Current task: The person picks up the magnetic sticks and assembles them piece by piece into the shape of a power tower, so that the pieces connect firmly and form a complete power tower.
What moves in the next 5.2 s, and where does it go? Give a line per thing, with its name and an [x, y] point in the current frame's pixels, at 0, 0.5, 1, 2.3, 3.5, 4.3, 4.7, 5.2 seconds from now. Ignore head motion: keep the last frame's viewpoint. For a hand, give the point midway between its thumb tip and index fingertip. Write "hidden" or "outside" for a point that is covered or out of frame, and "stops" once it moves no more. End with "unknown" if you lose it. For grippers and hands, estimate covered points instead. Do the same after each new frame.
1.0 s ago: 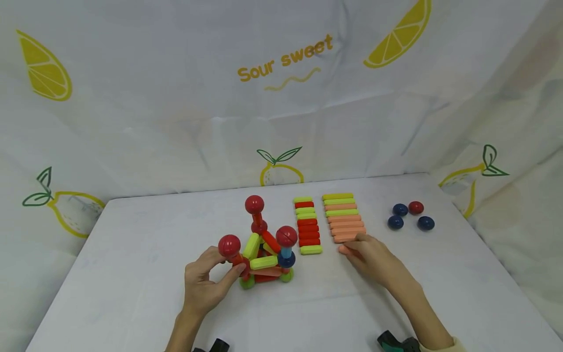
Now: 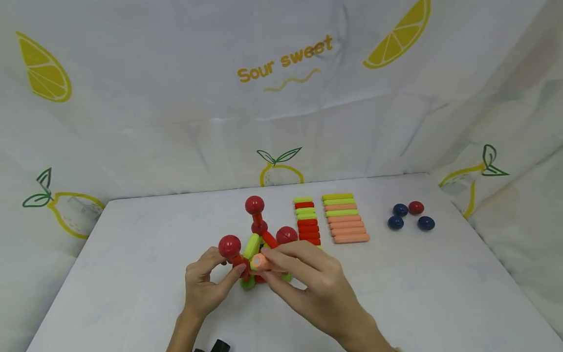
long peach magnetic stick: [263, 263] [247, 258] [248, 254] [246, 246] [235, 238] stops
long peach magnetic stick: [352, 239] [352, 239] [352, 239] [352, 239] [352, 239] [349, 246] [348, 246] [340, 232]
left hand: [248, 261] [247, 262] [248, 260] [237, 255] [245, 256] [244, 256] [239, 261] [238, 264]
right hand: [266, 269] [253, 264] [252, 260] [286, 281] [298, 292] [348, 245] [347, 247] [336, 234]

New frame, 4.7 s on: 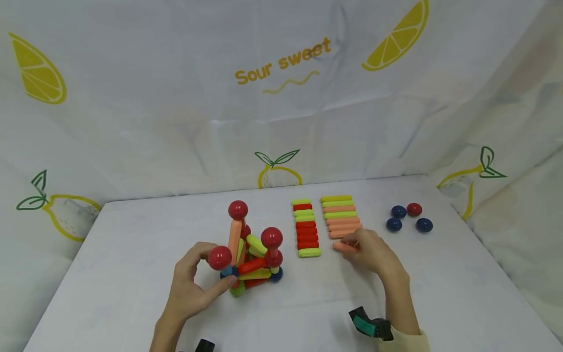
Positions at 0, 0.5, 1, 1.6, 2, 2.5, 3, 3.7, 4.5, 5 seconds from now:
long peach magnetic stick: [234, 241] [234, 240] [234, 240] [235, 239] [235, 239] [235, 237] [236, 236] [235, 237] [249, 247] [250, 246]
long peach magnetic stick: [347, 248] [339, 235] [286, 252] [243, 268] [240, 266] [240, 260] [251, 257] [248, 257] [229, 256] [230, 255]
left hand: [237, 264] [236, 267] [235, 268] [234, 268] [234, 267] [237, 268] [237, 269] [228, 272] [245, 274] [249, 268]
right hand: [345, 249] [335, 237] [286, 259] [249, 272] [246, 269] [244, 265] [284, 256] [276, 261] [252, 304] [327, 257]

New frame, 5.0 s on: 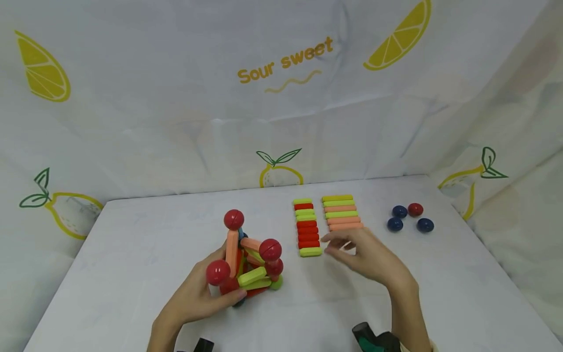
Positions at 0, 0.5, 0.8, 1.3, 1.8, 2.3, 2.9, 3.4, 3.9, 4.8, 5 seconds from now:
long peach magnetic stick: [231, 253] [233, 251] [233, 250] [234, 249] [233, 249] [233, 249] [234, 246] [234, 245] [233, 244] [243, 238] [242, 239]
long peach magnetic stick: [344, 234] [340, 235] [343, 242] [341, 234] [316, 237] [239, 286] [237, 270] [236, 267] [249, 267] [254, 264] [254, 264]
left hand: [251, 267] [251, 264] [250, 264] [229, 268] [232, 273] [233, 274] [233, 272] [234, 274] [241, 288] [245, 283] [243, 283]
right hand: [328, 256] [349, 241] [345, 243] [343, 237] [319, 246] [248, 290] [246, 277] [243, 274] [277, 271] [282, 271] [302, 263]

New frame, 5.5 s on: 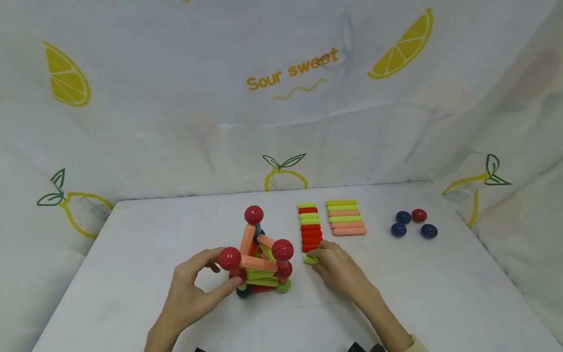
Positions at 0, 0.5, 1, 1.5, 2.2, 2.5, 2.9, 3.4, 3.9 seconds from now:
long peach magnetic stick: [266, 242] [266, 241] [266, 241] hidden hidden hidden [267, 240] [268, 253] [270, 267]
long peach magnetic stick: [248, 240] [248, 239] [247, 240] [248, 240] [248, 237] [248, 237] [250, 235] [259, 243] [263, 245]
short lime magnetic stick: [312, 260] [313, 263] [320, 247] [272, 242] [250, 254] [257, 253] [256, 253] [244, 255] [246, 252]
left hand: [242, 268] [243, 271] [238, 261] [237, 261] [238, 260] [235, 262] [229, 258] [241, 257] [253, 253]
right hand: [317, 265] [318, 267] [322, 251] [278, 248] [255, 264] [269, 257] [282, 261] [263, 289] [315, 236]

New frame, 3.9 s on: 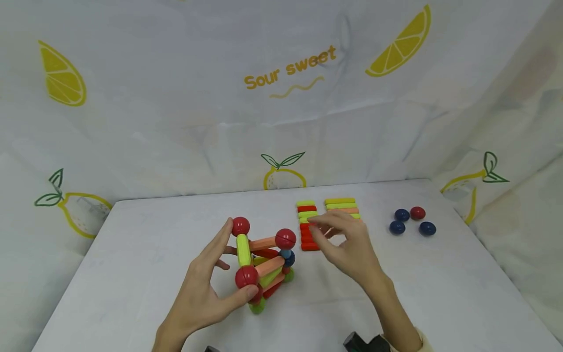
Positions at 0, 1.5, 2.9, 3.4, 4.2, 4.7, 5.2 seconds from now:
magnetic stick and ball tower: [261, 262] [264, 255] [252, 250] [250, 249] [255, 247] [255, 250] [245, 244]
long peach magnetic stick: [269, 266] [267, 262] hidden hidden [259, 254] [259, 258] [236, 258]
long peach magnetic stick: [262, 243] [271, 239] hidden hidden [262, 230] [264, 233] [258, 239]
long peach magnetic stick: hidden [254, 246] hidden hidden [246, 230] [248, 230] [245, 225]
short lime magnetic stick: [244, 250] [250, 234] [239, 225] [239, 225] [239, 225] [240, 226] [238, 214]
short red magnetic stick: [310, 247] [314, 246] [251, 239] [246, 242] [252, 242] [252, 245] [230, 235]
left hand: [251, 252] [261, 246] [251, 240] [250, 240] [250, 238] [248, 239] [218, 224]
right hand: [314, 235] [317, 250] [254, 246] [252, 249] [311, 233] [315, 243] [312, 251]

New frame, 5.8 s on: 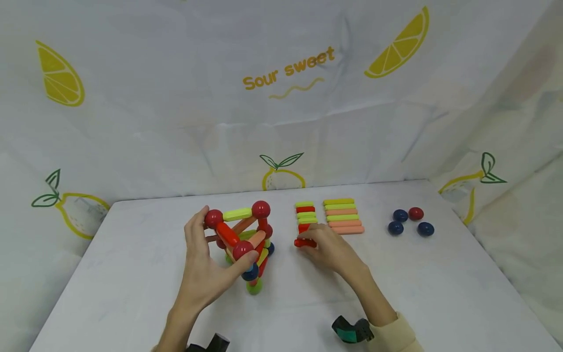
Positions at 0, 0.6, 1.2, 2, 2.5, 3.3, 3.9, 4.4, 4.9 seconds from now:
magnetic stick and ball tower: [243, 245] [255, 245] [254, 246] [252, 247] [253, 248] [253, 255] stops
long peach magnetic stick: [256, 240] [263, 246] [261, 248] [260, 251] [261, 251] hidden hidden hidden hidden
long peach magnetic stick: [243, 226] [254, 228] [251, 229] [251, 228] [250, 229] [250, 239] stops
short lime magnetic stick: [237, 214] [252, 215] [253, 215] [253, 215] [253, 216] [244, 231] stops
short red magnetic stick: [228, 235] [236, 231] [236, 231] [237, 230] [236, 232] [245, 255] [251, 257] stops
short red magnetic stick: [305, 242] [298, 217] [261, 237] [254, 242] [255, 242] [268, 240] [267, 236] stops
short red magnetic stick: [303, 232] [303, 232] [303, 232] [303, 232] [303, 232] [303, 232] [303, 232] [309, 238] [312, 240]
left hand: [237, 229] [244, 229] [245, 230] [245, 230] [245, 234] [250, 250] [259, 246] stops
right hand: [306, 249] [298, 223] [269, 242] [262, 245] [267, 250] [278, 252] [308, 234] [310, 241] [312, 245]

